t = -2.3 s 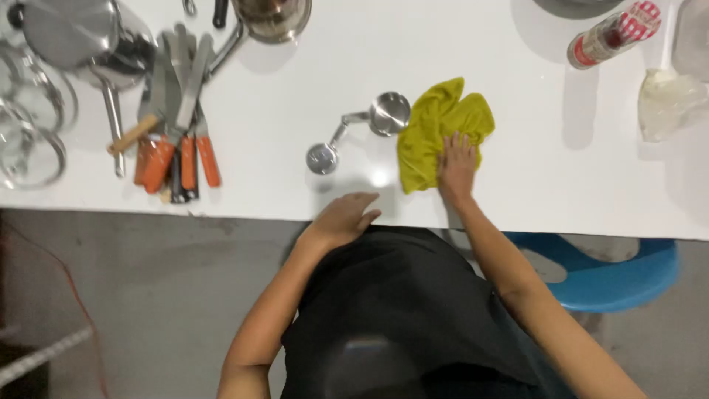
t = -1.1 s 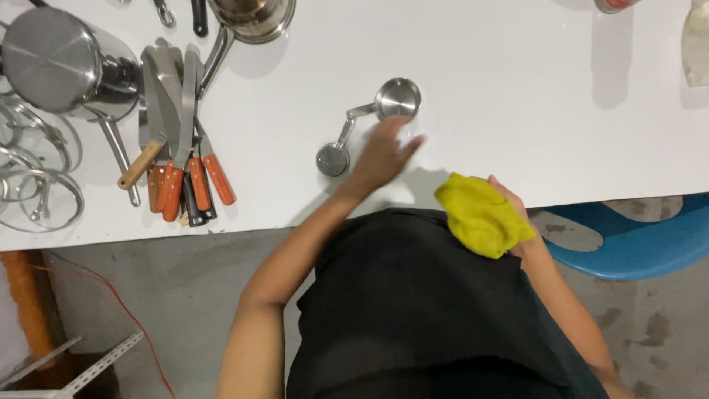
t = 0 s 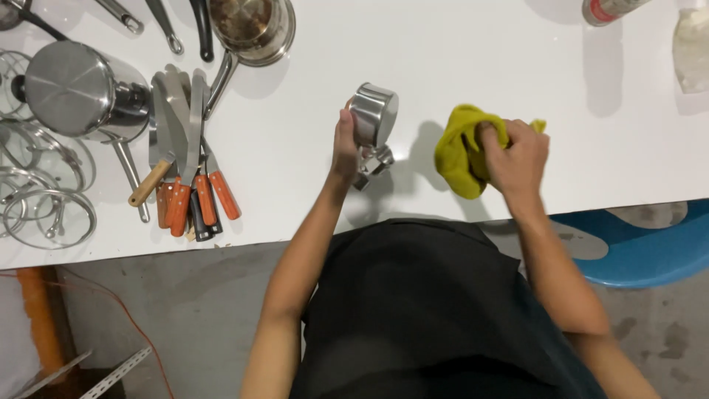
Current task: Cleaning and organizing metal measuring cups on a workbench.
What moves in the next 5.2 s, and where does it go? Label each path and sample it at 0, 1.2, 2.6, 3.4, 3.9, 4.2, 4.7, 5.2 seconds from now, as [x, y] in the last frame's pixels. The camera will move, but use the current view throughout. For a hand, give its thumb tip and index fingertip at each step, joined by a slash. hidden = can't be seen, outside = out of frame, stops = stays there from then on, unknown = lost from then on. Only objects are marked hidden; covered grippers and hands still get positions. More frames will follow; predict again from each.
set of steel measuring cups on a ring: [373, 131] [398, 120] [410, 122] [394, 134] [410, 133] [402, 121] [397, 121] [378, 104]
yellow-green cloth: [472, 150] [414, 155] [423, 182] [423, 204] [409, 210] [419, 209] [474, 216] [417, 189]
left hand: [346, 112]/[371, 92] [417, 137]/[390, 71] [394, 144]/[389, 56] [355, 103]/[398, 74] [386, 109]/[413, 81] [389, 114]/[408, 72] [339, 83]/[390, 57] [328, 88]/[357, 56]
right hand: [492, 117]/[487, 130] [454, 81]/[402, 79] [469, 118]/[431, 106] [443, 165]/[455, 127] [424, 164]/[419, 154] [459, 120]/[440, 116] [441, 178]/[459, 150] [390, 165]/[410, 130]

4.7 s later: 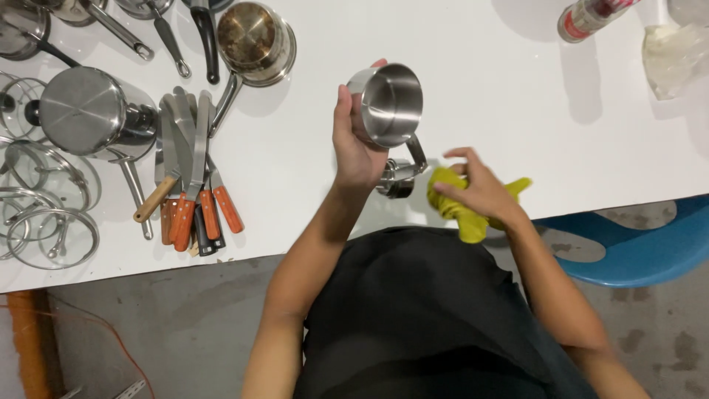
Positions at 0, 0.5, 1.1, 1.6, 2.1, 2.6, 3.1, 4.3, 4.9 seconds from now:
set of steel measuring cups on a ring: [393, 124] [374, 113] [346, 182] [253, 228] [218, 246] [272, 182] [321, 157] [362, 168] [369, 160]
yellow-green cloth: [468, 202] [414, 185] [434, 200] [425, 142] [328, 170] [357, 189] [446, 158] [446, 158] [452, 161]
left hand: [340, 91]/[385, 69] [329, 98]/[354, 72] [304, 180]/[321, 157] [187, 253]/[212, 201] [148, 276]/[175, 223] [224, 200]/[235, 162] [269, 167]/[290, 125] [307, 190]/[301, 171] [385, 160]/[383, 151]
right hand: [435, 182]/[449, 159] [385, 174]/[403, 143] [414, 204]/[412, 183] [410, 149]/[427, 119] [337, 203]/[327, 178] [353, 215]/[360, 187] [408, 151]/[407, 140] [403, 135]/[413, 172] [461, 173]/[478, 160]

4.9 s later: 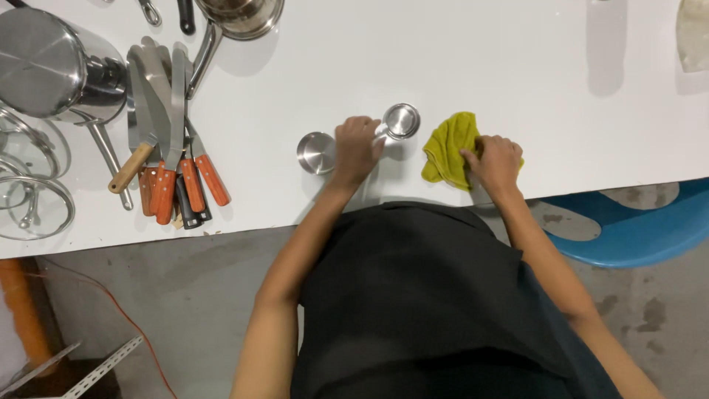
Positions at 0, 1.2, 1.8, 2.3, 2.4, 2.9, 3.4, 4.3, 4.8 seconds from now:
set of steel measuring cups on a ring: [366, 135] [366, 131] [362, 134] [366, 134] [365, 134] [370, 137] [374, 139] [382, 153] [374, 151]
yellow-green cloth: [456, 151] [430, 143] [413, 128] [413, 134] [412, 136] [390, 146] [416, 146] [400, 142] [438, 116]
left hand: [383, 136]/[381, 125] [381, 135]/[361, 109] [382, 138]/[376, 125] [389, 143]/[378, 127] [386, 145]/[376, 126] [380, 143]/[379, 119] [390, 140]/[390, 124] [385, 139]/[384, 113] [374, 123]/[375, 112]
right hand: [464, 151]/[483, 137] [444, 133]/[431, 114] [397, 134]/[389, 115] [394, 144]/[391, 125] [393, 145]/[390, 126] [401, 119]/[402, 108] [404, 142]/[399, 121] [408, 128]/[395, 110] [475, 93]/[459, 76]

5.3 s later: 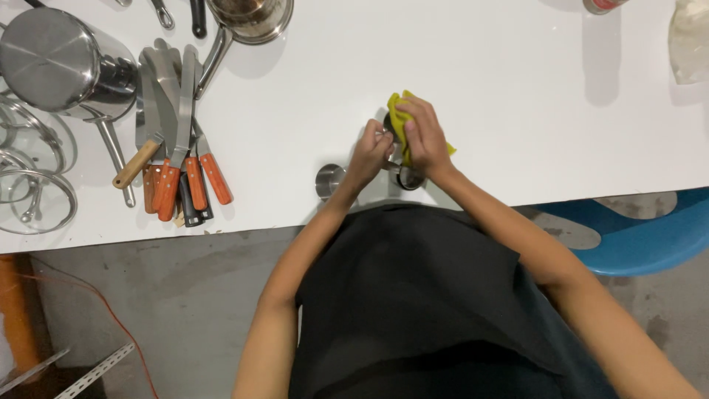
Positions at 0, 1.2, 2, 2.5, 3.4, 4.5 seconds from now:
yellow-green cloth: [408, 125] [411, 165] [399, 156] [420, 165] [438, 138] [417, 128]
left hand: [388, 133]/[384, 134] [378, 123]/[381, 119] [382, 129]/[370, 116] [381, 124]/[382, 125] [389, 140]/[382, 120] [387, 136]/[388, 125]
right hand: [404, 123]/[397, 107] [408, 128]/[394, 142] [391, 116]/[377, 132] [412, 119]/[405, 156] [400, 143]/[392, 128] [393, 141]/[389, 127]

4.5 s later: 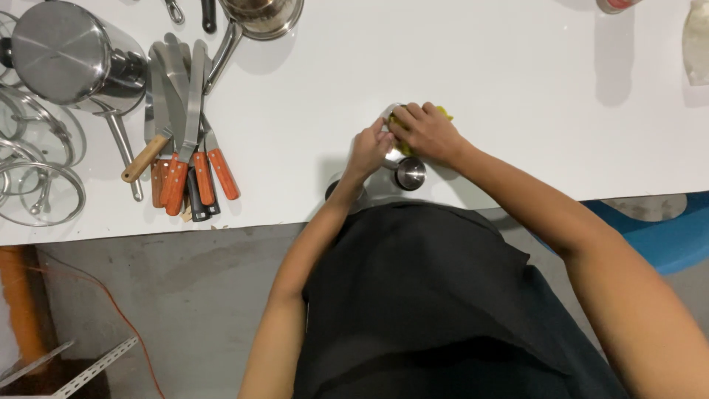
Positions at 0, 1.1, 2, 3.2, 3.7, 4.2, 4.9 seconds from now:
yellow-green cloth: [421, 125] [416, 130] [409, 134] [431, 140] [406, 120] [401, 126] [416, 130]
left hand: [390, 134]/[392, 122] [386, 126]/[383, 118] [406, 128]/[392, 105] [380, 111]/[378, 98] [395, 124]/[392, 114] [393, 133]/[394, 128] [397, 133]/[389, 111]
right hand: [397, 139]/[393, 125] [427, 112]/[414, 102] [410, 102]/[388, 115] [451, 119]/[441, 113] [400, 136]/[392, 115] [414, 89]/[397, 103] [418, 120]/[414, 107]

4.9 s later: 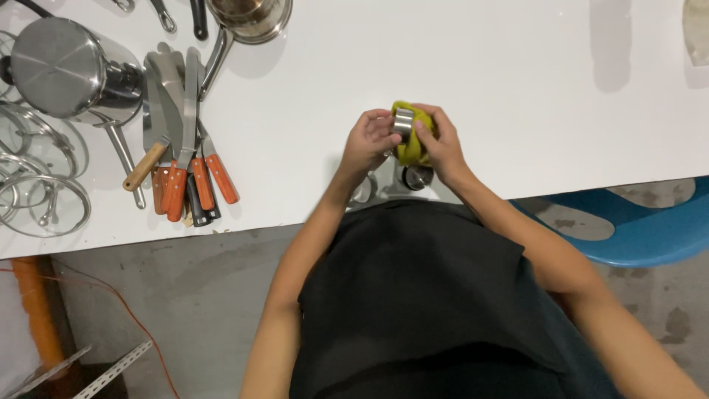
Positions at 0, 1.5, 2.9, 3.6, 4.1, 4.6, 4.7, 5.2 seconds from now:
set of steel measuring cups on a ring: [395, 158] [382, 164] [384, 160] [380, 156] [375, 161] [375, 157] [373, 156] [374, 151]
yellow-green cloth: [415, 133] [432, 138] [405, 143] [480, 132] [476, 144] [476, 144] [476, 144] [472, 149]
left hand: [397, 136]/[388, 115] [375, 114]/[378, 115] [382, 121]/[385, 102] [372, 103]/[366, 99] [337, 127]/[331, 121] [333, 145]/[327, 143] [328, 142]/[323, 139] [399, 158]/[398, 146]
right hand: [417, 123]/[413, 109] [402, 137]/[389, 119] [396, 138]/[388, 129] [441, 165]/[462, 155] [431, 168]/[439, 166] [436, 144]/[449, 144] [443, 143]/[456, 147] [478, 158]/[483, 147]

